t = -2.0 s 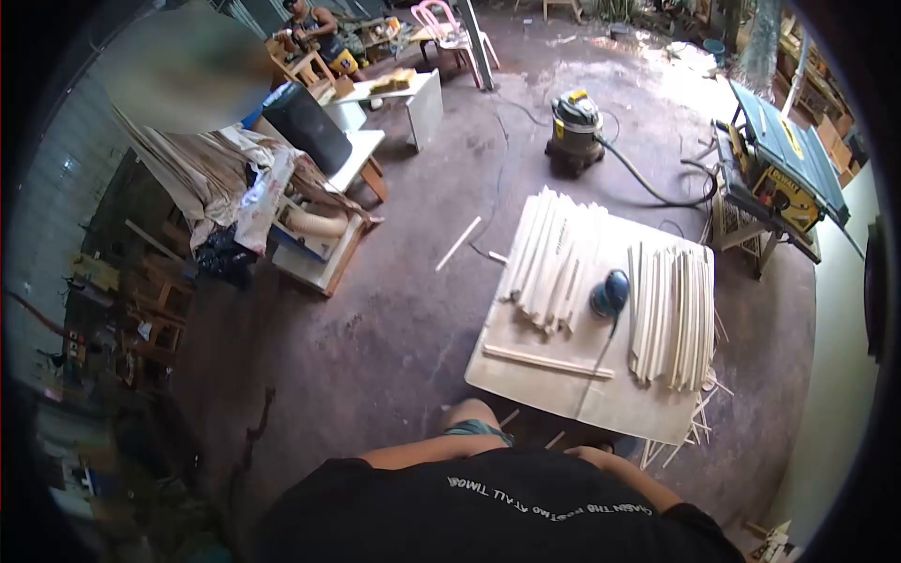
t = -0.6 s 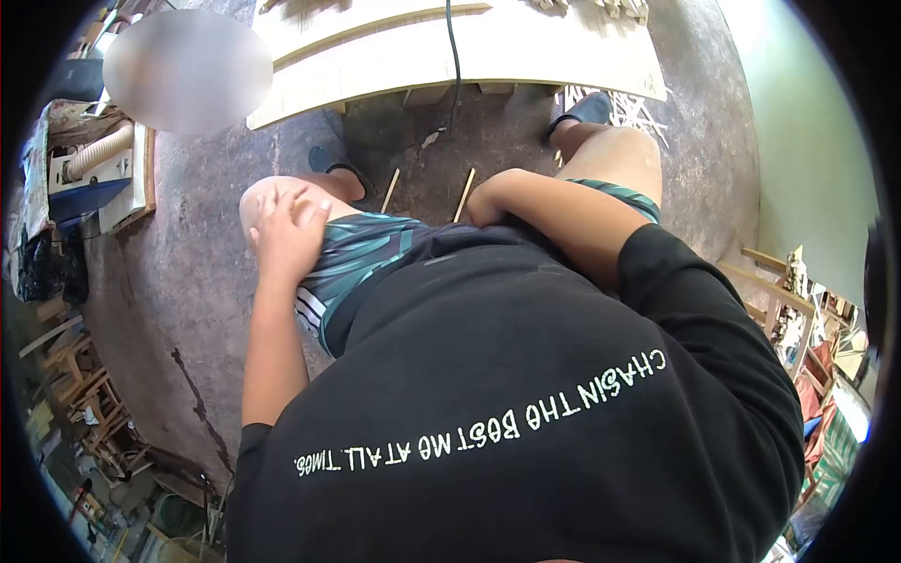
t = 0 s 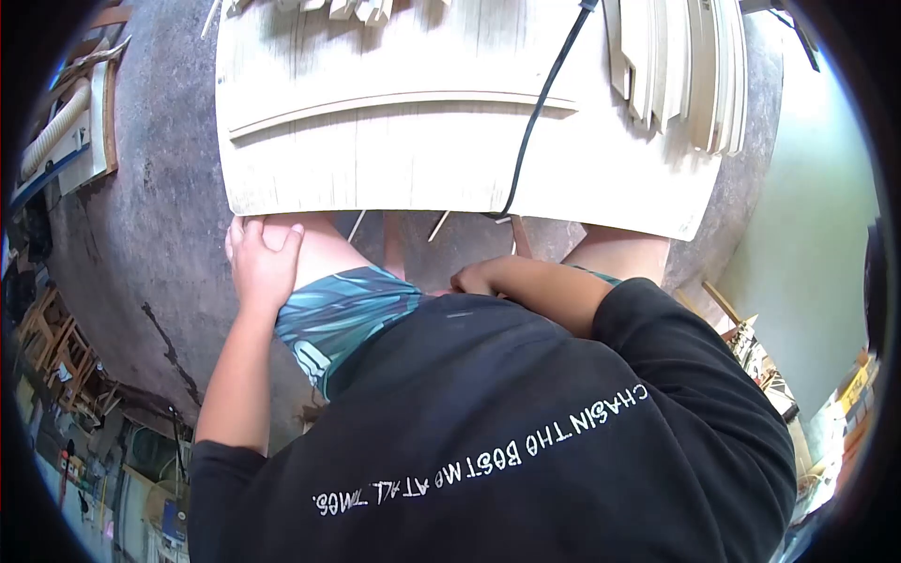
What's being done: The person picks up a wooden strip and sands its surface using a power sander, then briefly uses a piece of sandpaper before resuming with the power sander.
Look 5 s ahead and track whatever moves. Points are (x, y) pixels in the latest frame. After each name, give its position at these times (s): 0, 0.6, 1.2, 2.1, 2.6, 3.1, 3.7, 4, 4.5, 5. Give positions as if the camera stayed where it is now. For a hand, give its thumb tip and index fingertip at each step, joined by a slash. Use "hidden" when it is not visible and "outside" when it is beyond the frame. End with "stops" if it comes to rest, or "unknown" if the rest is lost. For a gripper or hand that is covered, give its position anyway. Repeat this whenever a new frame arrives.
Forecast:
pink plastic stool: (442, 293) (450, 253) (449, 245) hidden hidden hidden hidden hidden hidden hidden
left hand: (294, 229)/(264, 208) (271, 215)/(245, 198) (210, 146)/(187, 138) (214, 94)/(218, 97) (281, 245)/(276, 226) (75, 449)/(43, 299) unknown
right hand: (459, 307)/(457, 294) (465, 272)/(453, 243) (475, 265)/(469, 247) (475, 276)/(462, 265) (498, 277)/(490, 243) (494, 274)/(498, 247) (537, 224)/(539, 216) (570, 252)/(578, 227) outside outside

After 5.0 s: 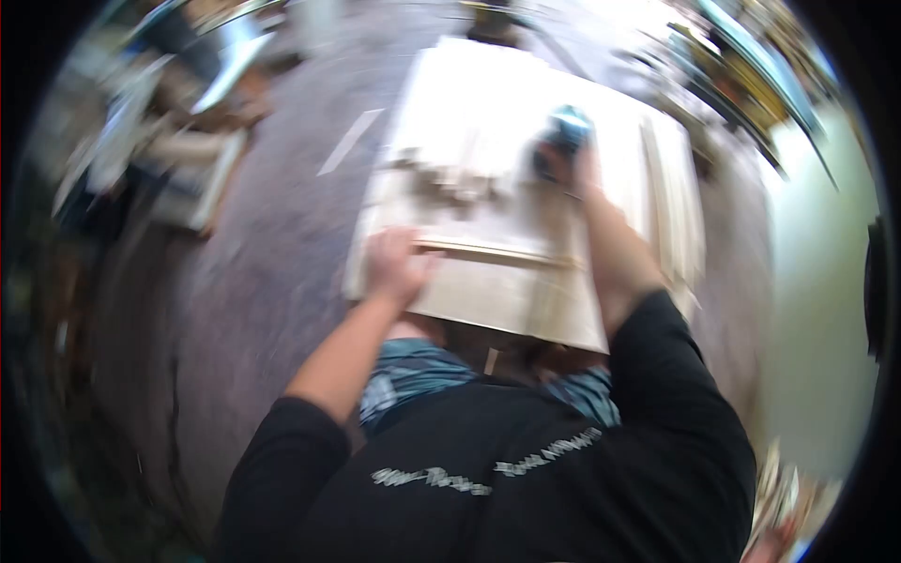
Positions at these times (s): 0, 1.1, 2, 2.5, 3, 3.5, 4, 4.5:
teal power sander: (562, 142) (581, 330) (579, 323) stops
left hand: (435, 255)/(416, 236) (415, 201)/(377, 162) (476, 121)/(490, 55) (652, 114)/(657, 117) (571, 163)/(580, 192) (587, 203)/(578, 236) (576, 179)/(591, 192) (648, 64)/(798, 92)
right hand: (543, 144)/(562, 136) (556, 328)/(573, 303) (585, 316)/(583, 290) (698, 253)/(724, 218) (671, 185)/(680, 181) (622, 217)/(626, 218) (784, 268)/(727, 191) (788, 270)/outside

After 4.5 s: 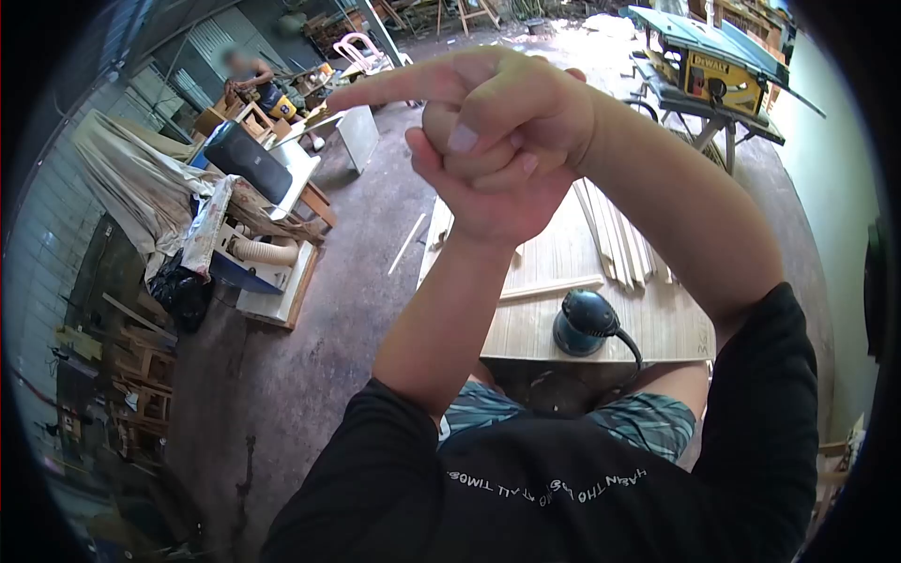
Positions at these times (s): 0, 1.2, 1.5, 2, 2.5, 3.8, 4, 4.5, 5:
teal power sander: (584, 322) (583, 319) (581, 318) (586, 312) (582, 316) (548, 299) (608, 294) (543, 298) (557, 297)
long pale wooden strip: (534, 293) (534, 293) (534, 293) (534, 293) (534, 293) (515, 309) (516, 302) (502, 308) (469, 302)
left hand: (394, 128)/(514, 50) (503, 347)/(504, 336) (570, 319)/(561, 284) (598, 325)/(572, 286) (580, 325)/(565, 286) (482, 325)/(480, 316) stops
right hand: (459, 142)/(357, 123) (597, 342)/(601, 294) (563, 330)/(584, 297) (564, 328)/(579, 302) (564, 337)/(576, 310) (531, 306)/(543, 288) (586, 301)/(600, 285) (521, 310)/(536, 283) (540, 305)/(553, 283)

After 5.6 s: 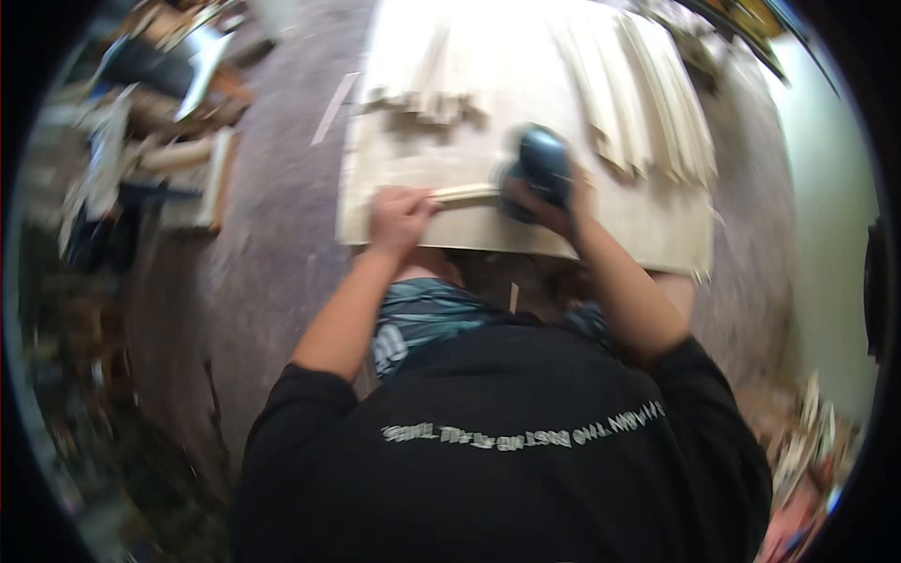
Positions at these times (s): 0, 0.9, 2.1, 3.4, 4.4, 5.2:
teal power sander: (538, 172) (667, 237) (607, 144) (542, 90) (156, 42) (569, 114)
long pale wooden strip: (472, 193) (494, 191) (496, 156) (483, 165) stops
black face mask with pale lining: hidden hidden (97, 138) (97, 138) (88, 138) (177, 10)
left hand: (436, 206)/(431, 193) (495, 212)/(480, 184) (480, 170)/(477, 151) (82, 135)/(78, 138) (88, 126)/(84, 133) (128, 21)/(146, 8)
right hand: (515, 186)/(531, 159) (649, 242)/(672, 221) (584, 160)/(600, 122) (527, 78)/(579, 70) (187, 114)/(211, 93) (561, 98)/(612, 108)

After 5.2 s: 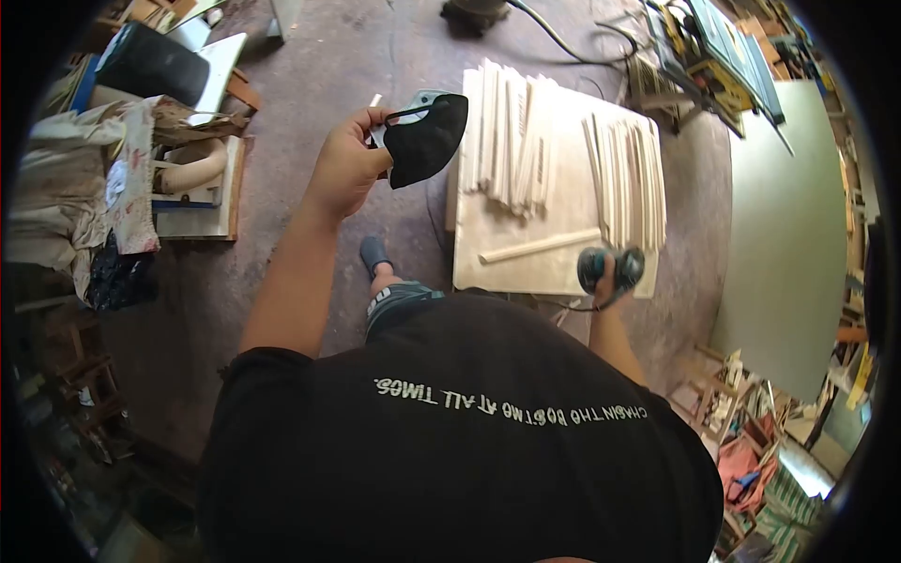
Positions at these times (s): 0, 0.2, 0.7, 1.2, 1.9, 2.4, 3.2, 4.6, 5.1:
teal power sander: (611, 269) (620, 277) (625, 256) (596, 209) (586, 212) stops
black face mask with pale lining: (424, 137) (496, 177) (493, 278) (543, 345) (544, 315) (560, 322) (575, 299) hidden hidden
left hand: (402, 142)/(400, 120) (495, 191)/(484, 156) (495, 276)/(493, 262) (542, 340)/(534, 342) (545, 317)/(535, 315) (559, 319)/(565, 314) (569, 306)/(560, 312) unknown
right hand: (608, 257)/(624, 255) (614, 264)/(632, 261) (610, 251)/(627, 245) (583, 212)/(592, 197) (574, 219)/(585, 202) (593, 307)/(598, 284) (606, 316)/(611, 311) unknown

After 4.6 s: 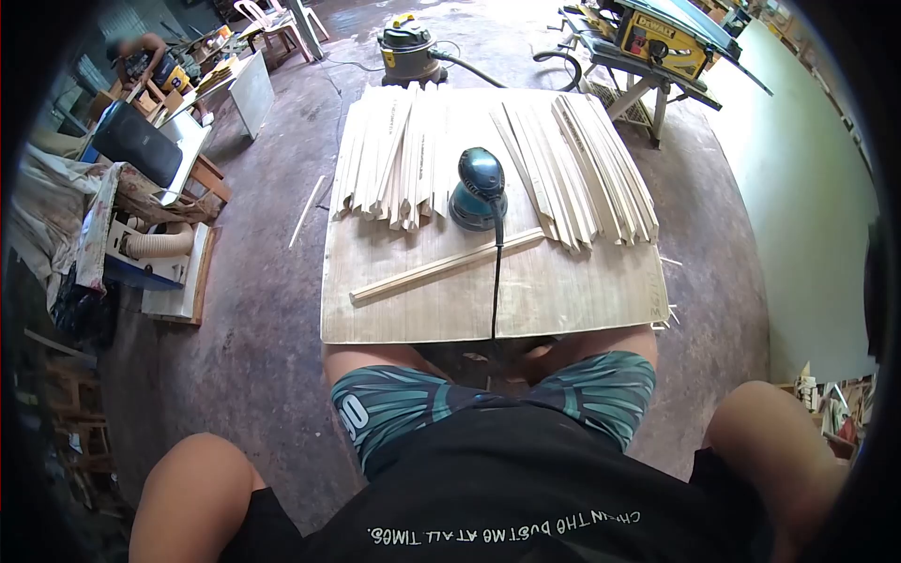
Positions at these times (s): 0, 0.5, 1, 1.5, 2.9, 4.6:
teal power sander: (479, 189) (479, 189) (479, 189) (480, 191) (533, 342) (480, 261)
long pale wooden strip: (448, 263) (448, 263) (448, 263) (446, 267) (464, 283) (436, 286)

